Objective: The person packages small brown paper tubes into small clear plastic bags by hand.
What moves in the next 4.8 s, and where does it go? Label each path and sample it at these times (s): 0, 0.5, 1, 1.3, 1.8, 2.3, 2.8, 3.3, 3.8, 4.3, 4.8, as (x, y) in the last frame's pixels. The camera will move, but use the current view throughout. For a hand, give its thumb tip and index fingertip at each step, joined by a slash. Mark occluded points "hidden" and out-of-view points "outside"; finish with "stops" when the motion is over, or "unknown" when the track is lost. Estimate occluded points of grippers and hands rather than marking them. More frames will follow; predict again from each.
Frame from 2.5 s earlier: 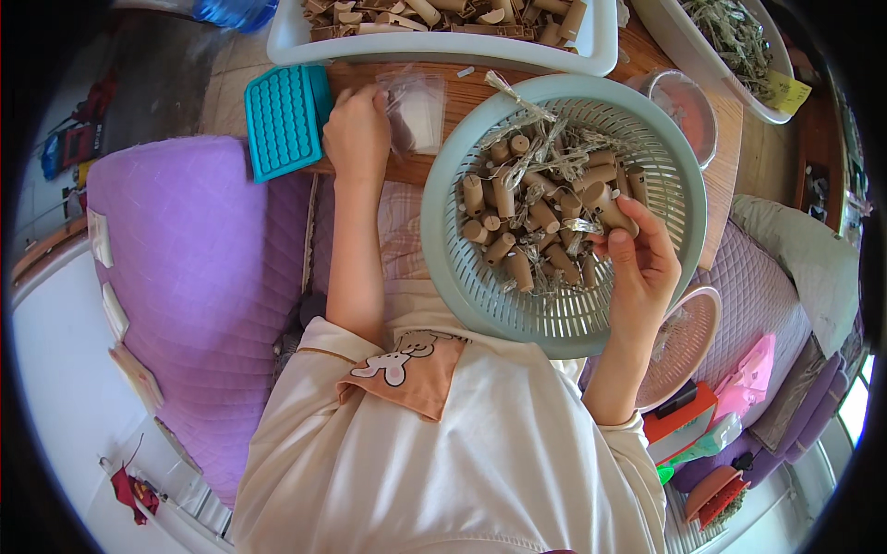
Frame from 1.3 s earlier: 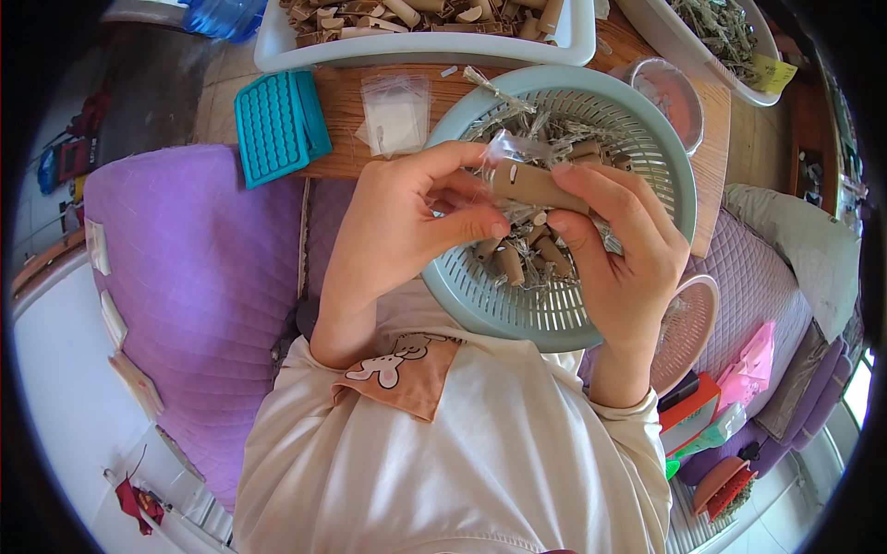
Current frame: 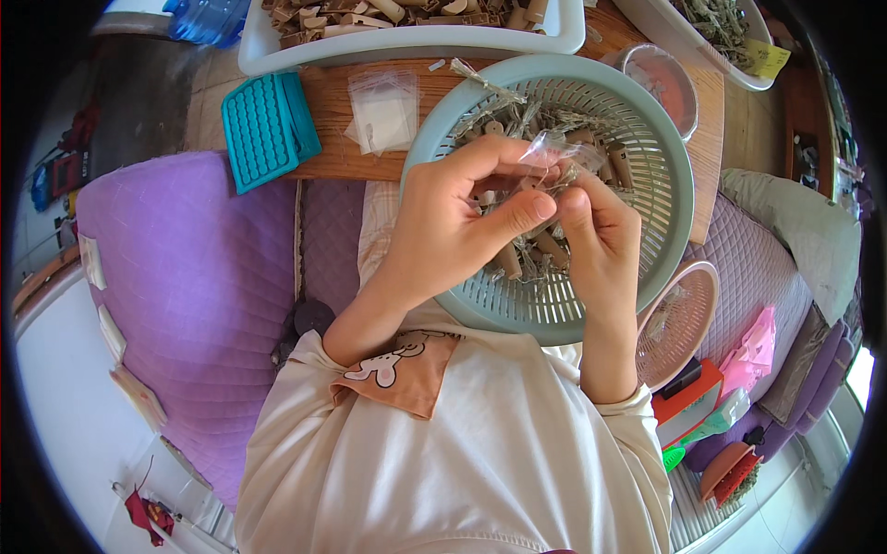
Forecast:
brown paper tube with string: (534, 184) (539, 249) (541, 237) (564, 220) (574, 275) hidden hidden hidden hidden hidden hidden
small clear plastic bag: (541, 163) (540, 222) (548, 229) (575, 218) (588, 271) (671, 316) (671, 316) hidden hidden hidden hidden
brown paper tube with string: hidden hidden hidden hidden hidden (560, 191) (554, 187) (582, 206) (651, 225) (633, 215) (562, 211)
left hand: (553, 203)/(545, 164) (526, 194)/(542, 167) (426, 102)/(433, 91) (490, 159)/(502, 156) (563, 208)/(568, 199) (451, 175)/(460, 169) (500, 217)/(483, 210) (501, 222)/(487, 216) (557, 260)/(550, 200) (541, 234)/(546, 216) (537, 218)/(529, 208)
right hand: (562, 192)/(541, 161) (562, 195)/(550, 161) (578, 223)/(577, 196) (628, 218)/(612, 181) (646, 229)/(627, 237) (712, 295)/(729, 287) (549, 211)/(568, 190) (592, 219)/(598, 182) (695, 222)/(649, 169) (674, 203)/(621, 159) (559, 226)/(561, 167)

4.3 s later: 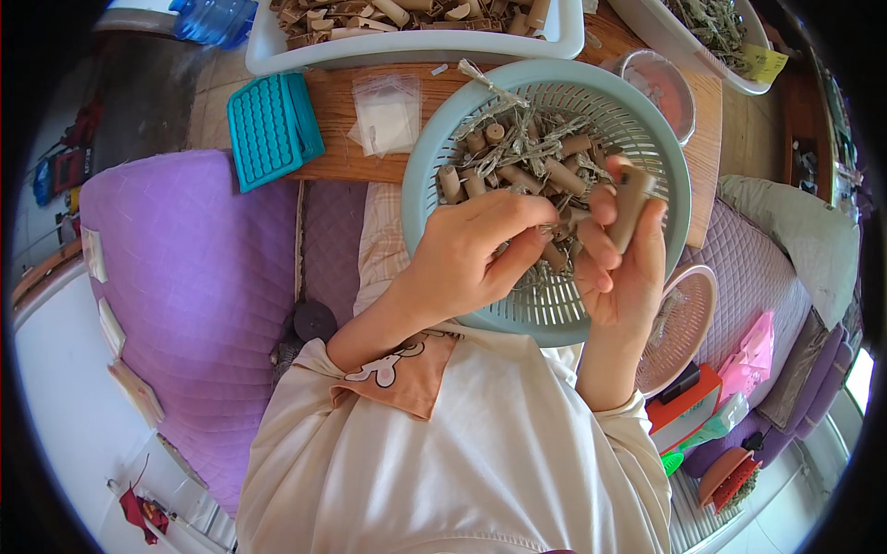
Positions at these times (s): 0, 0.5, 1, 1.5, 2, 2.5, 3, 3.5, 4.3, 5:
brown paper tube with string: (628, 208) (559, 205) (591, 180) (585, 157) (521, 137) (520, 188) (537, 185) (562, 207) (547, 217) (569, 234)
small clear plastic bag: hidden (386, 113) (390, 114) (387, 102) (456, 173) (499, 186) (553, 170) (559, 194) (541, 207) (568, 230)
left hand: (539, 234)/(545, 215) (535, 217)/(528, 208) (378, 107)/(360, 99) (378, 116)/(364, 100) (457, 206)/(443, 152) (514, 225)/(500, 161) (543, 204)/(531, 155) (540, 190)/(536, 153) (467, 122)/(473, 116) (546, 189)/(528, 196)
right hand: (670, 202)/(618, 160) (557, 226)/(560, 168) (597, 199)/(608, 152) (586, 188)/(609, 150) (544, 177)/(565, 140) (552, 193)/(542, 156) (540, 205)/(541, 177) (563, 192)/(555, 156) (550, 214)/(548, 177) (604, 212)/(579, 178)

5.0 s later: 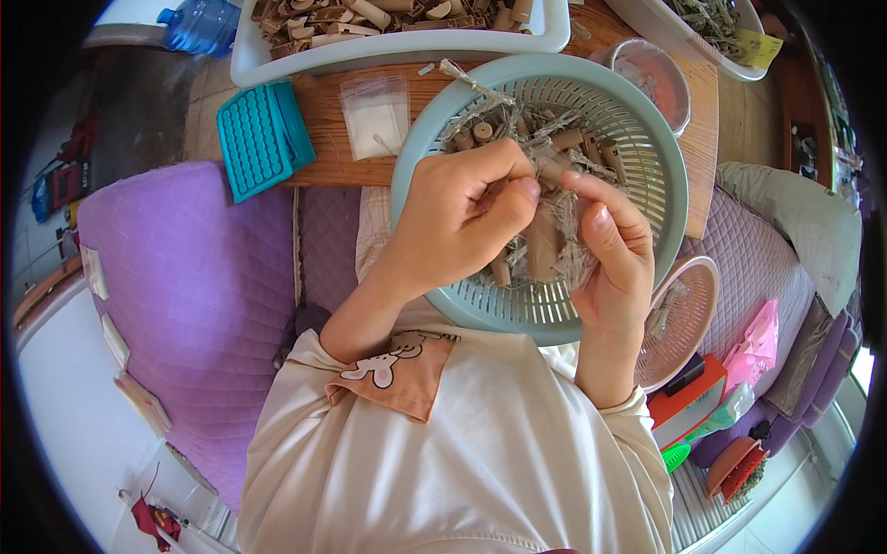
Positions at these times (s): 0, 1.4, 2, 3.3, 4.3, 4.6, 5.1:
brown paper tube with string: hidden (562, 162) (629, 212) (580, 183) (578, 175) (545, 160) (497, 184)
small clear plastic bag: hidden (372, 117) (372, 117) (378, 112) (374, 116) (381, 137) (420, 203)
left hand: (533, 190)/(515, 197) (120, 49)/(137, 40) (560, 254)/(551, 188) (361, 114)/(343, 103) (360, 121)/(337, 98) (378, 160)/(347, 110) (453, 227)/(415, 146)
right hand: (593, 212)/(566, 177) (573, 196)/(582, 160) (652, 235)/(596, 193) (578, 207)/(575, 165) (584, 195)/(581, 158) (557, 190)/(565, 150) (506, 209)/(515, 178)

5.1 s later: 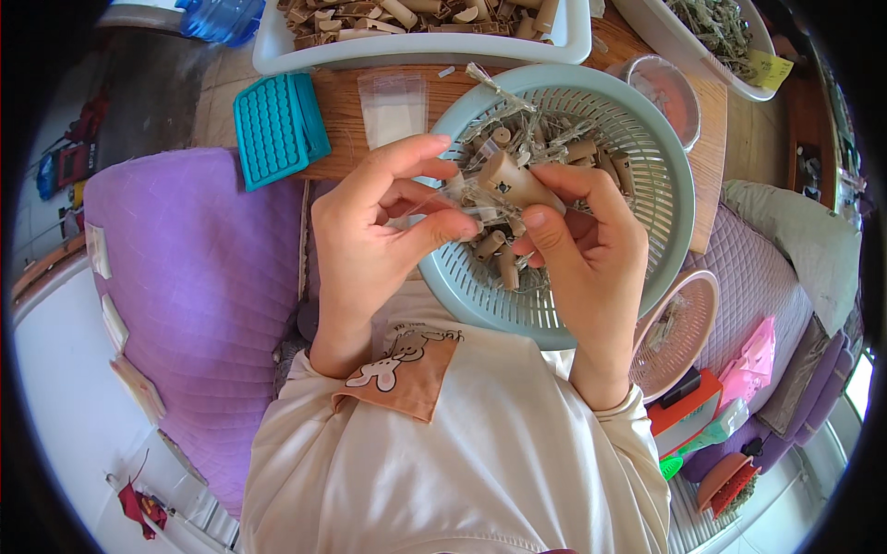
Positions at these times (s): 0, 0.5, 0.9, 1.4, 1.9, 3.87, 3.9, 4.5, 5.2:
brown paper tube with string: (518, 186) (538, 190) (574, 186) (538, 206) (544, 225) (558, 237) (563, 237) (598, 296) hidden
small clear plastic bag: (443, 198) (468, 209) (482, 190) (485, 204) (513, 230) (556, 236) (561, 238) (598, 300) (670, 327)
left hand: (473, 225)/(442, 142) (499, 247)/(496, 159) (501, 232)/(486, 145) (513, 236)/(507, 155) (535, 261)/(544, 177) (389, 142)/(422, 147) (412, 151)/(444, 155) (558, 243)/(559, 243) (508, 178)/(491, 175)
right hand: (526, 210)/(536, 181) (554, 214)/(556, 180) (570, 218)/(595, 183) (550, 223)/(553, 199) (547, 231)/(568, 199) (594, 221)/(579, 183) (600, 222)/(581, 183) (661, 237)/(627, 267) (694, 296)/(702, 277)

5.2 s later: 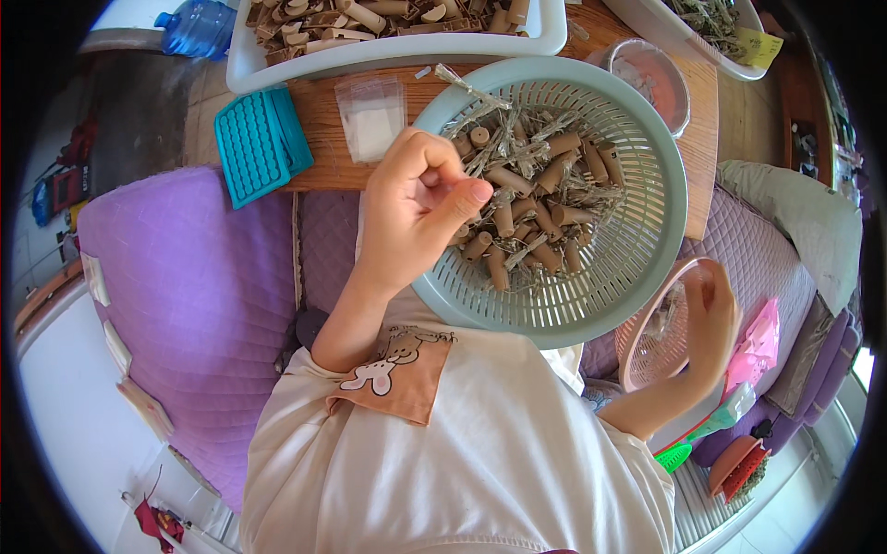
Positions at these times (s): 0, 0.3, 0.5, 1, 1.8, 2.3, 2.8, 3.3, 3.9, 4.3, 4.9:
brown paper tube with string: (561, 144) (558, 147) (568, 158) (607, 169) (569, 169) (556, 165) (512, 157) (477, 209) (487, 216) (501, 202) (520, 211)
small clear plastic bag: (371, 118) (371, 118) (371, 118) (371, 118) (371, 118) (371, 119) (380, 150) (434, 204) (480, 212) (518, 181) (532, 188)
left hand: (482, 181)/(464, 180) (498, 200)/(491, 190) (493, 205)/(491, 197) (568, 282)/(571, 214) (376, 114)/(351, 109) (358, 120)/(344, 118) (391, 176)/(369, 142) (451, 237)/(436, 177) (508, 244)/(499, 169) (520, 213)/(510, 152) (538, 227)/(516, 154)
right hand: (691, 285)/(698, 265) (588, 162)/(582, 137) (590, 174)/(586, 150) (613, 187)/(596, 159) (575, 197)/(579, 153) (572, 192)/(573, 151) (541, 189)/(552, 134) (517, 214)/(521, 185) (526, 207)/(532, 187) (521, 222)/(532, 187) (551, 208)/(530, 158)

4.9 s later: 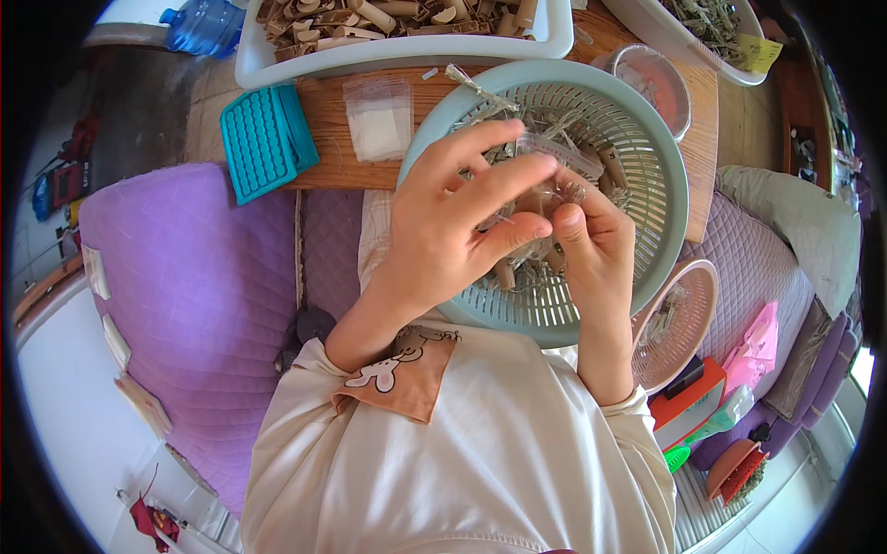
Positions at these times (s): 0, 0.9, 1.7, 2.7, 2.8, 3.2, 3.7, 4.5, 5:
brown paper tube with string: (534, 208) (519, 265) (542, 270) (537, 265) (557, 262) (559, 267) (556, 286) hidden hidden
small clear plastic bag: (543, 187) (520, 257) (543, 262) (539, 258) (560, 257) (566, 265) (564, 285) (665, 320) hidden
thin plastic backing strip: hidden hidden hidden (534, 226) (450, 184) hidden hidden hidden hidden
left hand: (546, 226)/(527, 154) (513, 204)/(532, 189) (556, 255)/(544, 218) (494, 205)/(485, 195) (393, 154)/(404, 147) (547, 217)/(532, 212) (557, 231)/(528, 239) (403, 204)/(418, 220) (435, 171)/(463, 227)
right hand: (559, 207)/(538, 159) (526, 227)/(529, 188) (553, 228)/(547, 199) (550, 240)/(544, 217) (571, 234)/(562, 212) (631, 249)/(584, 200) (623, 264)/(575, 226) (693, 305)/(697, 309) (613, 183)/(617, 170)

